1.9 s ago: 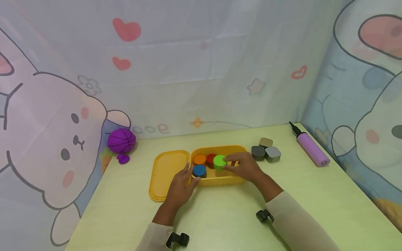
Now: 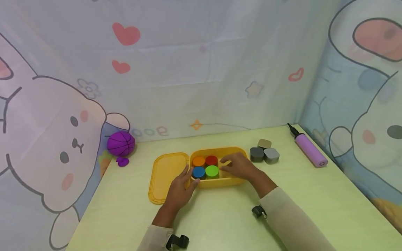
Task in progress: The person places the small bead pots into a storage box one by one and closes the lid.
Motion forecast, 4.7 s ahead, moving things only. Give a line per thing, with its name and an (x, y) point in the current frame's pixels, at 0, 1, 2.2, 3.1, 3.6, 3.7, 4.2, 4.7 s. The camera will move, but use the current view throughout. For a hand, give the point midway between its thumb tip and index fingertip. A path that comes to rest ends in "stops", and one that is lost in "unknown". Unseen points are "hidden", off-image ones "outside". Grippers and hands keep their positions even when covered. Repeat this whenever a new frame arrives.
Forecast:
right hand: (218, 164) (246, 153) (264, 154) (263, 153) (264, 153) (265, 153) (267, 153) (267, 150)

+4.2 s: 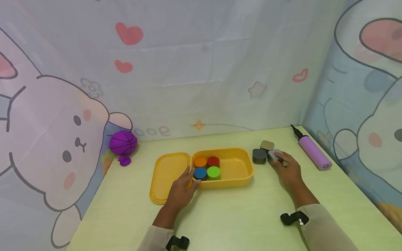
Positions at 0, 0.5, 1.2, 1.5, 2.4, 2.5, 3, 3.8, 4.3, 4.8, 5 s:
light grey square bead pot: (274, 155) (276, 150) (262, 147) (252, 148) (233, 150) (233, 150) (228, 155) (226, 161) stops
right hand: (269, 154) (270, 151) (258, 150) (249, 151) (230, 152) (228, 152) (223, 154) (223, 161) stops

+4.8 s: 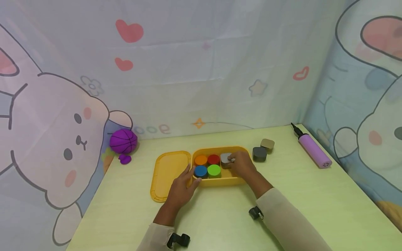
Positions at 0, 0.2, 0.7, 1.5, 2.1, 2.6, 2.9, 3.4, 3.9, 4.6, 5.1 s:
dark grey square bead pot: (259, 154) (259, 154) (259, 154) (259, 154) (259, 154) (259, 153) (259, 155) (259, 155) (259, 148) (243, 153) (232, 162)
right hand: (225, 159) (225, 159) (225, 158) (239, 151) (256, 151) (255, 154) (255, 156) (255, 154) (257, 148) (243, 153) (233, 162)

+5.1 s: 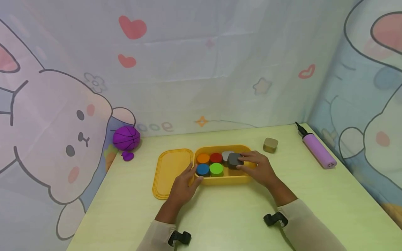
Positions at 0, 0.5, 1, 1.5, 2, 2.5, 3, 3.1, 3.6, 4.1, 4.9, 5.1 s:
dark grey square bead pot: (235, 161) (233, 164) (232, 168) stops
right hand: (235, 161) (232, 164) (231, 166) (231, 167) (233, 169) (237, 155) (252, 147) (253, 147) (259, 146) (264, 144) stops

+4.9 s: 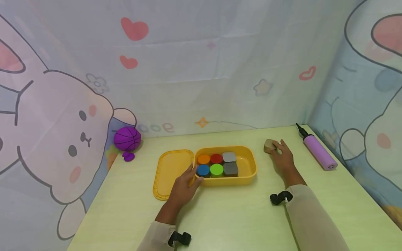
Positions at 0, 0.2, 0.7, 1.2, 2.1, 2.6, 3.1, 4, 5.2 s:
tan square bead pot: (270, 146) (270, 146) (269, 146) (262, 145) (251, 151) (246, 157) (244, 160) (244, 163) (244, 164)
right hand: (266, 143) (267, 143) (267, 143) (261, 143) (252, 150) (245, 157) (243, 158) (242, 159) (245, 156)

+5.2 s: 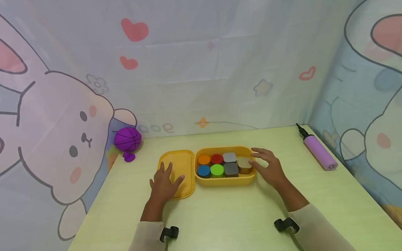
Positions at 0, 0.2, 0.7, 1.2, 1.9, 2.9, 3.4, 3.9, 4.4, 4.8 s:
yellow storage box lid: (175, 174) (175, 174) (175, 174) (175, 174) (176, 175) (173, 163) (192, 156) (205, 152) (220, 149) (226, 145)
left hand: (178, 166) (174, 166) (168, 166) (165, 168) (166, 168) (160, 158) (182, 159) (186, 153) (176, 143) (183, 143)
right hand: (245, 156) (237, 159) (207, 180) (196, 193) (190, 191) (187, 180) (211, 162) (230, 153) (247, 146) (252, 141)

